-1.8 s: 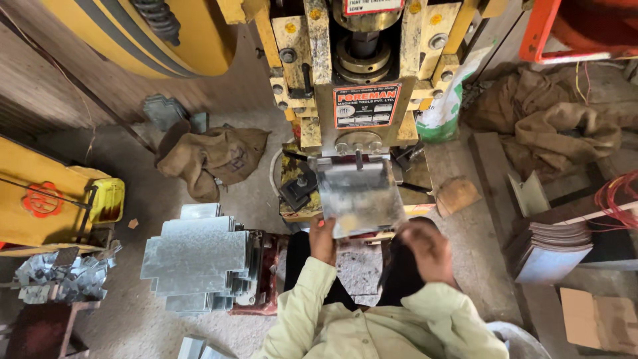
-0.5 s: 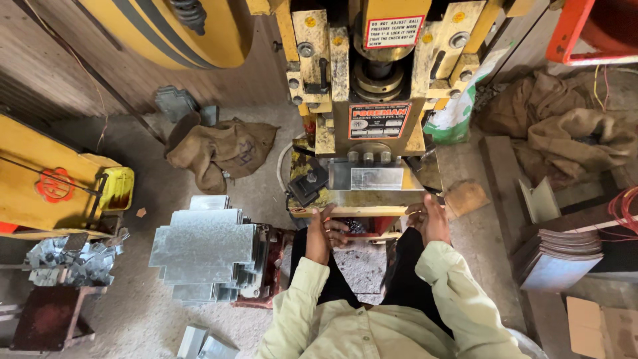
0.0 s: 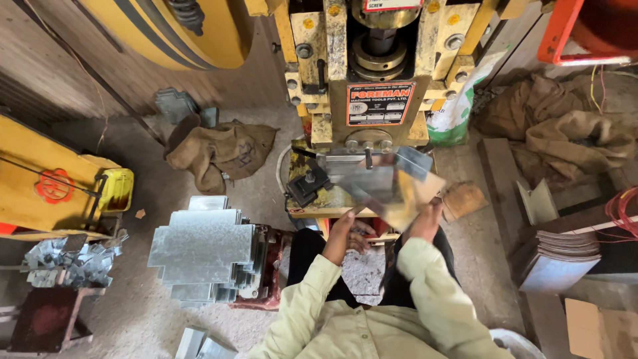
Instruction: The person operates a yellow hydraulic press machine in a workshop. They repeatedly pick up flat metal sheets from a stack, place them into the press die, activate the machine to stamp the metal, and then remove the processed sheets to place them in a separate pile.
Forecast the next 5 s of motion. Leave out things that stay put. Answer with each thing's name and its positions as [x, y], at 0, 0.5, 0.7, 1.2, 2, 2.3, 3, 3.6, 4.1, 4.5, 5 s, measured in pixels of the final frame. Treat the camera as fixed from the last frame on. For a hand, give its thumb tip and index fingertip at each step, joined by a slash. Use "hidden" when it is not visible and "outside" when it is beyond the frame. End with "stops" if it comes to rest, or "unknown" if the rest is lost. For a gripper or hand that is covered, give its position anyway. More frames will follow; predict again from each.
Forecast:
galvanized metal sheet: [391, 189] [366, 187] [364, 186] [360, 173] [361, 176] [360, 174] [361, 168] [361, 173] [333, 240] outside hidden
left hand: [348, 211]/[361, 207] [339, 209]/[336, 196] [339, 219]/[346, 214] [360, 186]/[363, 200] [338, 208]/[322, 184] [330, 195]/[323, 178] [333, 190]/[321, 175] [337, 206]/[322, 183] [357, 280]/[354, 272] [331, 272]/[330, 267] [219, 219]/[199, 207]
right hand: [419, 203]/[420, 202] [378, 213]/[376, 214] [376, 213]/[375, 213] [396, 215]/[390, 213] [378, 202]/[400, 179] [381, 195]/[396, 171] [385, 189]/[398, 173] [391, 191]/[397, 173] [360, 240]/[360, 224] outside [294, 294]/[288, 291]

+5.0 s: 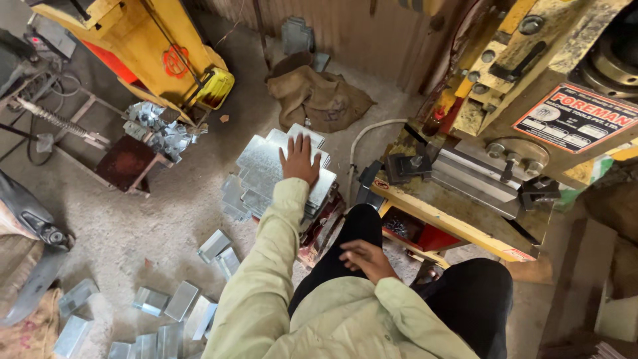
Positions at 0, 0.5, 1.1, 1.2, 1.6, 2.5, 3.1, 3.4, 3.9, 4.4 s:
galvanized metal sheet: [282, 168] [274, 182] [366, 210] [415, 232] [459, 210] [468, 210] [469, 202] [467, 202] [460, 221] [464, 202]
left hand: [317, 153]/[306, 134] [248, 196]/[222, 191] [327, 211]/[321, 198] [372, 222]/[373, 211] [409, 215]/[411, 207] [415, 198]/[422, 203] [412, 197]/[424, 203] [432, 229]/[440, 222] [418, 230]/[423, 208] [412, 210]/[412, 198]
right hand: [349, 255]/[343, 250] [389, 263]/[386, 257] [434, 265]/[427, 249] [449, 276]/[455, 249] [479, 249]/[493, 233] [522, 240]/[500, 230] [507, 220]/[498, 216] [427, 280]/[413, 269] [504, 264]/[504, 255] [486, 245]/[494, 231]

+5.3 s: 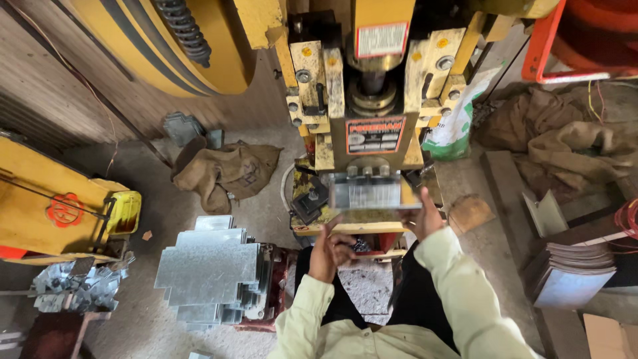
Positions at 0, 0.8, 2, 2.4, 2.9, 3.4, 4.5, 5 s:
galvanized metal sheet: [373, 194] [369, 201] [370, 229] [368, 194] [369, 184] [375, 183] hidden hidden
left hand: [321, 228]/[344, 228] [340, 223]/[343, 214] [329, 223]/[347, 228] [346, 218]/[339, 206] [344, 209]/[332, 193] [352, 206]/[335, 186] [260, 251]/[247, 237] [173, 300]/[161, 316]
right hand: [423, 194]/[406, 199] [381, 227]/[376, 227] [420, 213]/[399, 200] [386, 218]/[406, 198] [394, 207]/[407, 192] [401, 192]/[409, 177] outside [376, 293]/[368, 291]

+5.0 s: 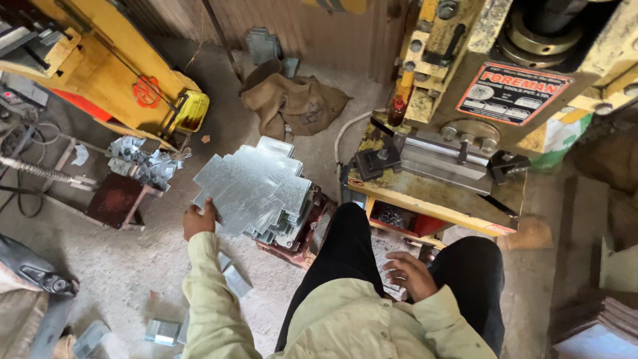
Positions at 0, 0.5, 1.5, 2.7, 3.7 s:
galvanized metal sheet: [242, 189] [275, 173] [419, 187] [425, 192] [421, 176]
left hand: [209, 197]/[194, 207] [260, 189]/[246, 181] [377, 197]/[382, 190] [400, 212]/[402, 188] [370, 179]/[382, 187]
right hand: [396, 262]/[388, 258] [419, 248]/[411, 241] [456, 217]/[461, 200] [446, 251]/[440, 242] [478, 207]/[461, 206]

